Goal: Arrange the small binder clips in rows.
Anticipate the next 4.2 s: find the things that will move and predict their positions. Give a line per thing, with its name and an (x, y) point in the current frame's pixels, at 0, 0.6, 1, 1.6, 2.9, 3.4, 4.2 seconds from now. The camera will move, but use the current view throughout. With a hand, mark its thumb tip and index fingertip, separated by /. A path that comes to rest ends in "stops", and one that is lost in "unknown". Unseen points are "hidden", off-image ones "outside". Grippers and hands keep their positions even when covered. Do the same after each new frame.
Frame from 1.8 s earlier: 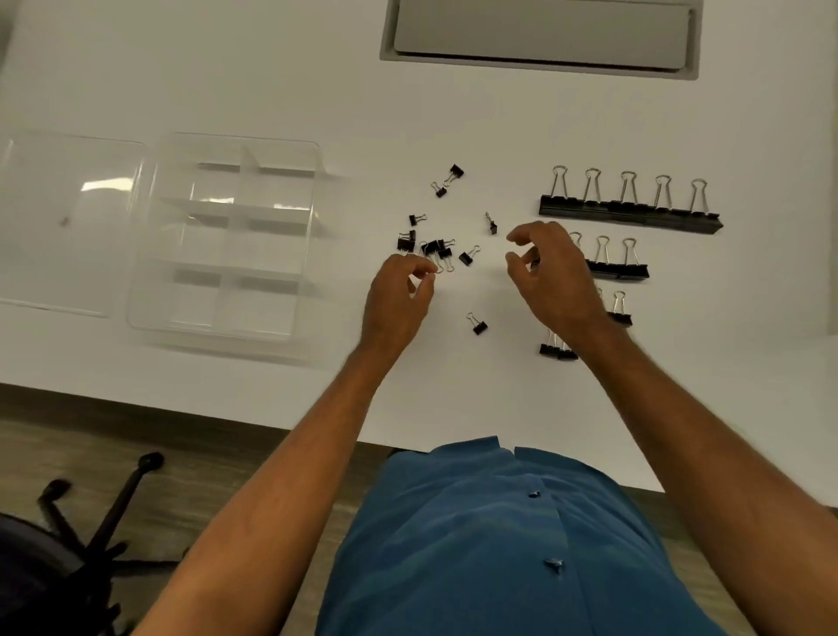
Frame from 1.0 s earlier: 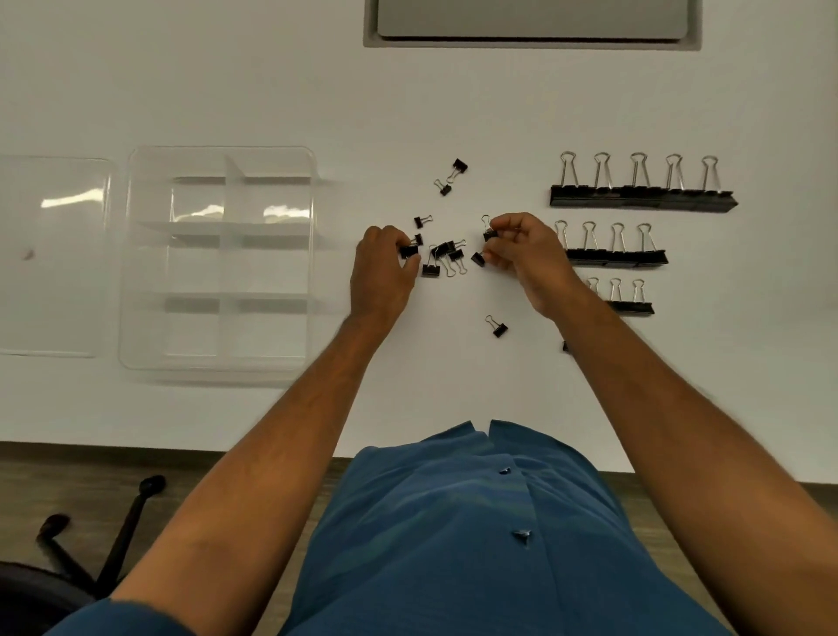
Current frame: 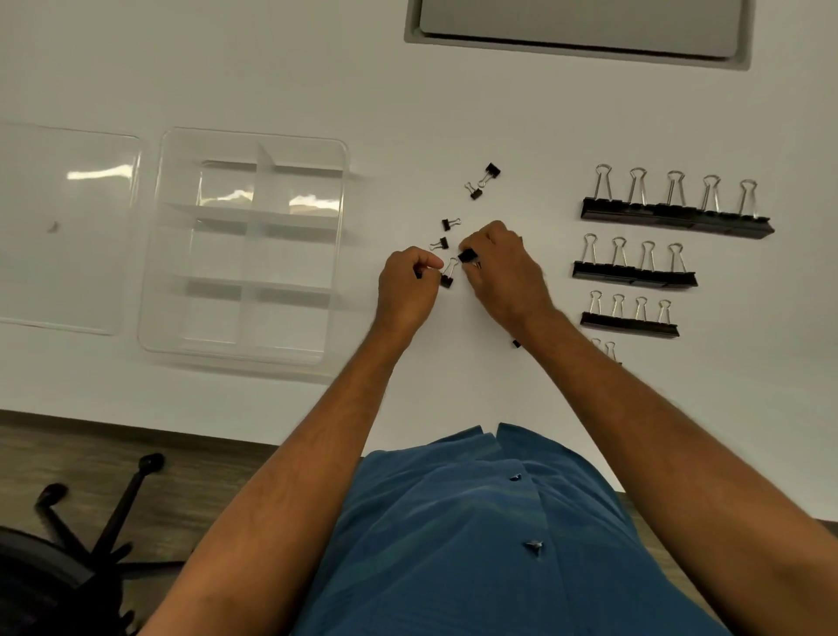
small black binder clip: (531, 243) (547, 240) (619, 312) (657, 380) (658, 380) (653, 381) (643, 370)
small black binder clip: (419, 270) hidden hidden hidden (539, 378) (548, 358) (557, 369)
small black binder clip: (446, 279) (444, 278) (456, 301) (562, 369) (567, 366) stops
bunch of little black binder clips: (467, 256) (507, 264) stops
left hand: (427, 271)/(437, 264) (444, 289)/(444, 270) (459, 305)/(465, 289) (570, 376)/(573, 360) (524, 373)/(530, 358) (536, 357)/(543, 345) (548, 379)/(553, 352)
right hand: (472, 262)/(469, 246) (537, 244)/(534, 230) (607, 319)/(613, 306) (665, 380)/(668, 372) (570, 374)/(564, 354) (667, 384)/(662, 369) (647, 384)/(645, 364)

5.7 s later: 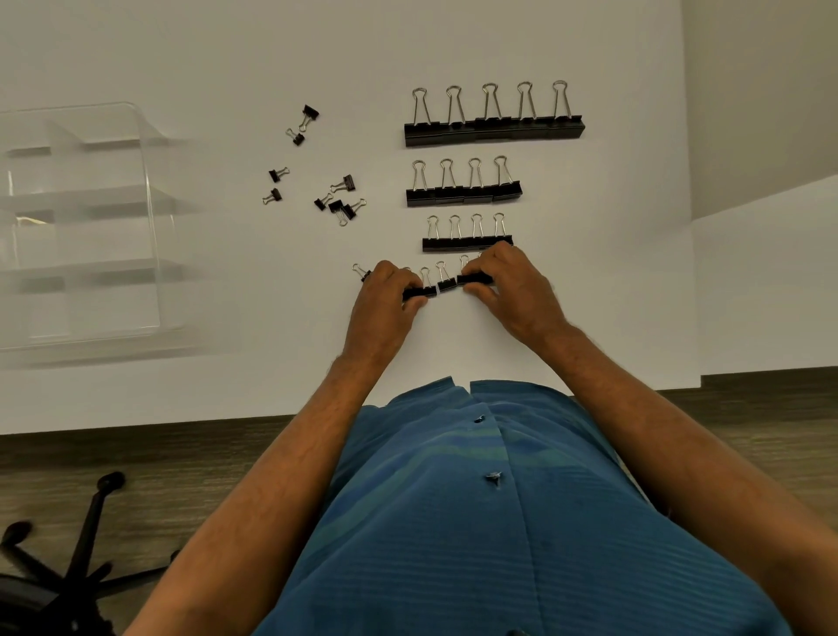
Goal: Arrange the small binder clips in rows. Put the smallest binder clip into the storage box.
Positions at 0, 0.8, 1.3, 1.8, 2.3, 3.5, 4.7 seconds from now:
small black binder clip: (484, 278) (484, 286) (502, 290) (506, 287) hidden (506, 283) (506, 283)
small black binder clip: (411, 292) (418, 291) (437, 291) stops
small black binder clip: (428, 290) (435, 290) (455, 290) stops
small black binder clip: (446, 283) (455, 289) (471, 291) stops
small black binder clip: (466, 278) (470, 286) (487, 288) (491, 287) hidden (486, 285) (486, 285)
bunch of little black binder clips: (340, 203) (340, 203) (340, 203) (340, 203) (340, 203) (344, 203) (335, 272)
left hand: (422, 299)/(417, 287) (430, 299)/(424, 288) (451, 299)/(445, 286) (454, 301)/(447, 282) (379, 294)/(378, 284) (335, 208)/(329, 204) (307, 273)/(307, 271)
right hand: (468, 290)/(467, 272) (466, 299)/(467, 281) (480, 299)/(484, 282) (483, 298)/(491, 274) (455, 270)/(452, 261) (357, 214)/(363, 198) (339, 287)/(337, 259)

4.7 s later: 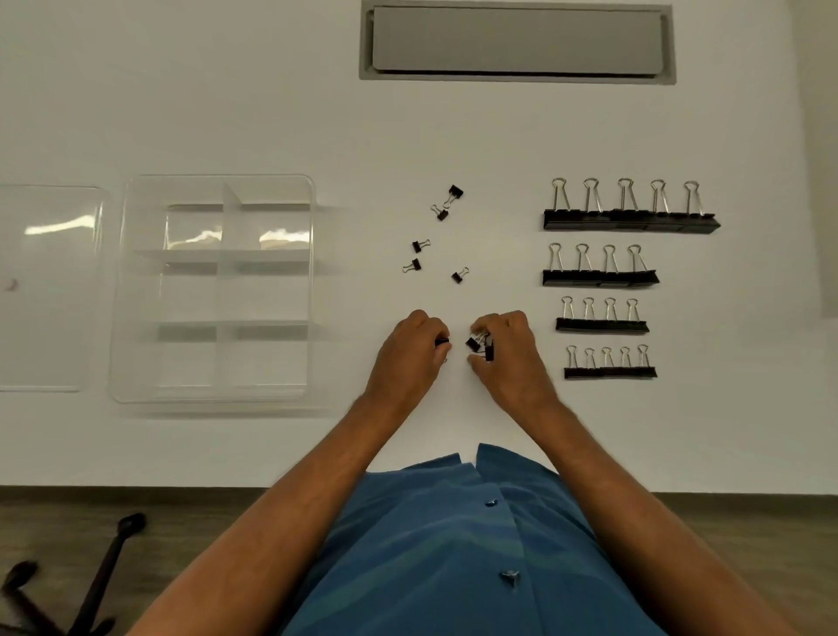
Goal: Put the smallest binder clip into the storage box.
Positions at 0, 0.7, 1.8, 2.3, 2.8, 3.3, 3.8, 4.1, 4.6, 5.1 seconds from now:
tiny black binder clip: (441, 214) (441, 214) (424, 236) (422, 241) (425, 243) (434, 250) hidden hidden hidden hidden
tiny black binder clip: (418, 247) (418, 247) (421, 235) (421, 240) (422, 249) (427, 250) (420, 255) (414, 262) (410, 270) (305, 233)
tiny black binder clip: (415, 265) (415, 265) (421, 239) (420, 244) (418, 251) (423, 250) (420, 255) (414, 262) (411, 270) (304, 233)
little black binder clip: (456, 193) (456, 193) (469, 233) (463, 323) stops
left hand: (443, 343)/(442, 341) (428, 277)/(416, 245) (433, 242)/(423, 220) (430, 248)/(423, 229) (423, 254)/(419, 232) (421, 250)/(419, 242) (410, 262)/(416, 256) (411, 266)/(415, 260) (418, 278)/(423, 267) (303, 244)/(308, 229)
right hand: (472, 359)/(473, 332) (465, 280)/(465, 245) (473, 236)/(466, 231) (464, 316)/(459, 309) (434, 256)/(430, 215) (428, 256)/(430, 240) (452, 263)/(450, 246) (469, 270)/(458, 254) (467, 263)/(456, 260) (374, 218)/(365, 212)

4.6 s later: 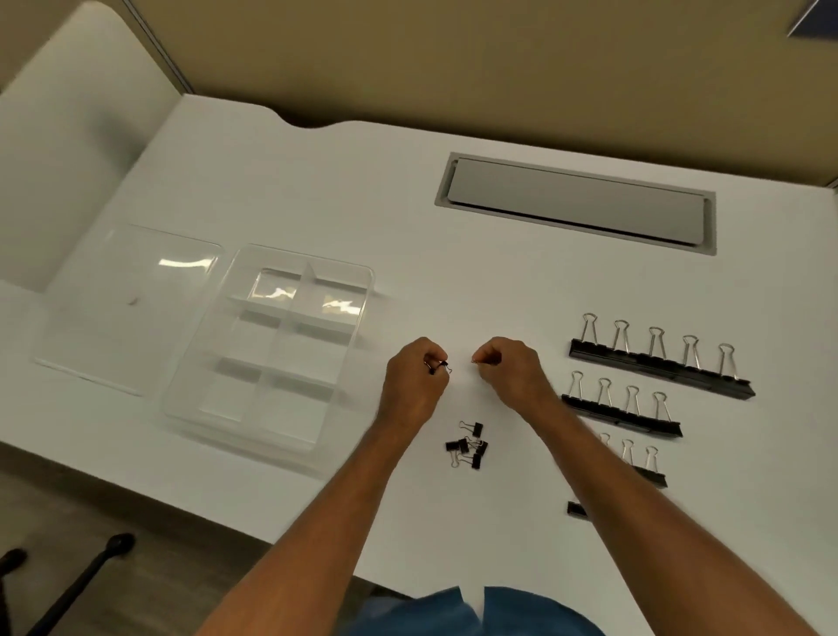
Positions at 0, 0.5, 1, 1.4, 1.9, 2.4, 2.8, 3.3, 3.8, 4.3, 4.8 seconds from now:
tiny black binder clip: (435, 363) (353, 312) (329, 292) stops
tiny black binder clip: (435, 363) (353, 312) (328, 292) (323, 298) (317, 304) stops
bunch of little black binder clips: (467, 450) (467, 450) (467, 450) (467, 450) (467, 450) (467, 450) (477, 441) (474, 440) (470, 426) stops
left hand: (438, 371)/(444, 363) (348, 321)/(355, 310) (309, 298)/(323, 294) (303, 299)/(306, 283) (299, 324)/(298, 299) (424, 422)/(435, 400) (462, 453)/(466, 423) (460, 449)/(463, 440) (445, 446)/(453, 444) (436, 440)/(434, 434) (440, 449)/(440, 439)
right hand: (487, 369)/(478, 364) (411, 313)/(404, 307) (353, 290)/(342, 289) (341, 295)/(333, 295) (353, 291)/(339, 288) (469, 451)/(482, 413) (461, 461)/(474, 419) (469, 454)/(482, 436) (496, 441)/(496, 438) (493, 435)/(481, 413) (474, 438)/(470, 416)

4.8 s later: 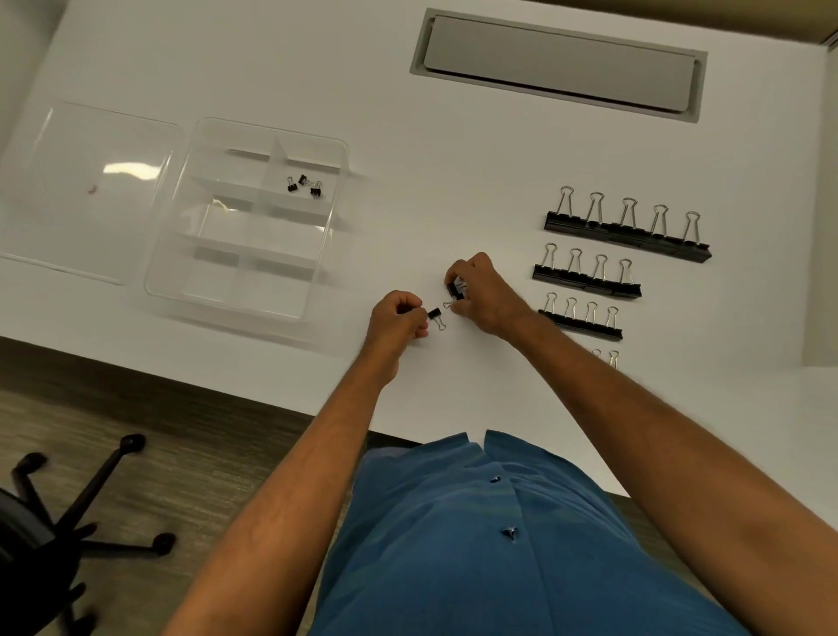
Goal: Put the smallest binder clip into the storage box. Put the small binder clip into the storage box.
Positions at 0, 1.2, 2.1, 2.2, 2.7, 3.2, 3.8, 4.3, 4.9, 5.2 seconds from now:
bunch of little black binder clips: (448, 299) (456, 298) (273, 131) (257, 130) (241, 164) stops
left hand: (422, 315)/(422, 307) (395, 287)/(411, 279) (214, 164)/(225, 150) (213, 160)/(227, 147) (221, 165)/(213, 146) (232, 170)/(214, 149) (266, 180)/(258, 156) (444, 267)/(443, 238) (557, 368)/(566, 345) (543, 373)/(564, 355)
right hand: (453, 307)/(450, 288) (458, 298)/(469, 289) (258, 139)/(229, 125) (242, 131)/(218, 124) (233, 148)/(220, 143) (224, 162)/(222, 153) (307, 158)/(301, 156) (516, 280)/(505, 272) (615, 392)/(610, 362) (619, 391)/(614, 366)

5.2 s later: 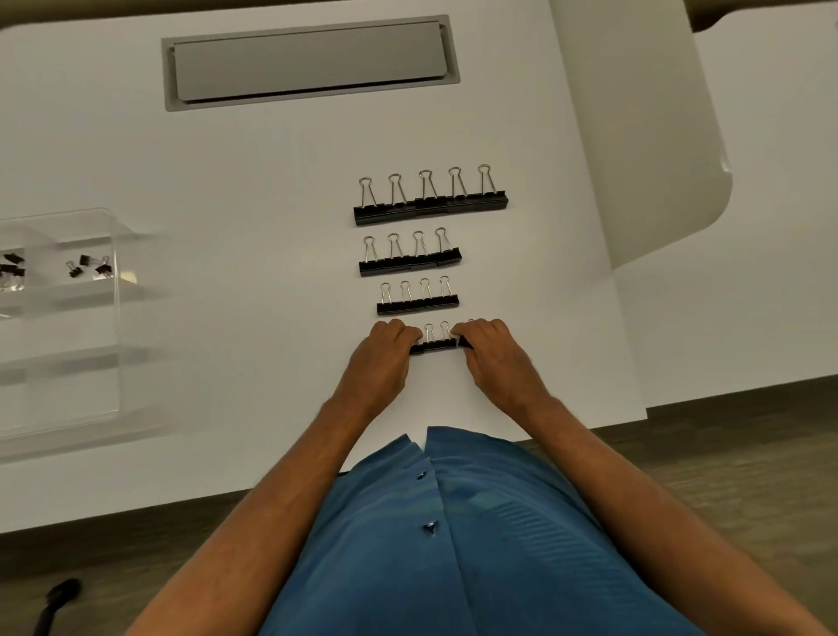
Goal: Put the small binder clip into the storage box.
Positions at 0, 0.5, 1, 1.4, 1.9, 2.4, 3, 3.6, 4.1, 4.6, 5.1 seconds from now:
small black binder clip: (465, 341) (457, 341) (449, 340) (446, 341) (442, 348) (435, 346) (425, 350) (439, 360) (390, 373) (217, 325) (70, 310)
small black binder clip: hidden hidden hidden (415, 349) (419, 350) (405, 354) (374, 370) (321, 379) (285, 382) (119, 345) (57, 322)
small black binder clip: (418, 349) (420, 350) (418, 347) (418, 345) (419, 350) (405, 354) (374, 370) (320, 380) (284, 382) (115, 346) (52, 323)
small black binder clip: (432, 346) (431, 347) (433, 346) (432, 347) (433, 348) (428, 347) (416, 376) (411, 380) (385, 375) (219, 329) (71, 310)
small black binder clip: (448, 344) (444, 344) (446, 340) (443, 341) (443, 348) (435, 346) (426, 350) (440, 360) (392, 372) (220, 325) (74, 310)
left hand: (401, 362)/(413, 338) (409, 356)/(419, 331) (420, 353)/(425, 328) (419, 362)/(415, 337) (418, 353)/(419, 339) (404, 358)/(408, 347) (378, 372)/(381, 360) (327, 384)/(330, 373) (287, 385)/(291, 375) (129, 351)/(125, 337) (57, 326)/(62, 310)
right hand: (471, 352)/(458, 331) (457, 353)/(440, 332) (448, 349)/(443, 338) (443, 348)/(439, 335) (437, 357)/(428, 338) (439, 354)/(434, 349) (428, 359)/(418, 352) (440, 367)/(424, 364) (376, 384)/(378, 367) (207, 346)/(201, 329) (80, 318)/(49, 314)

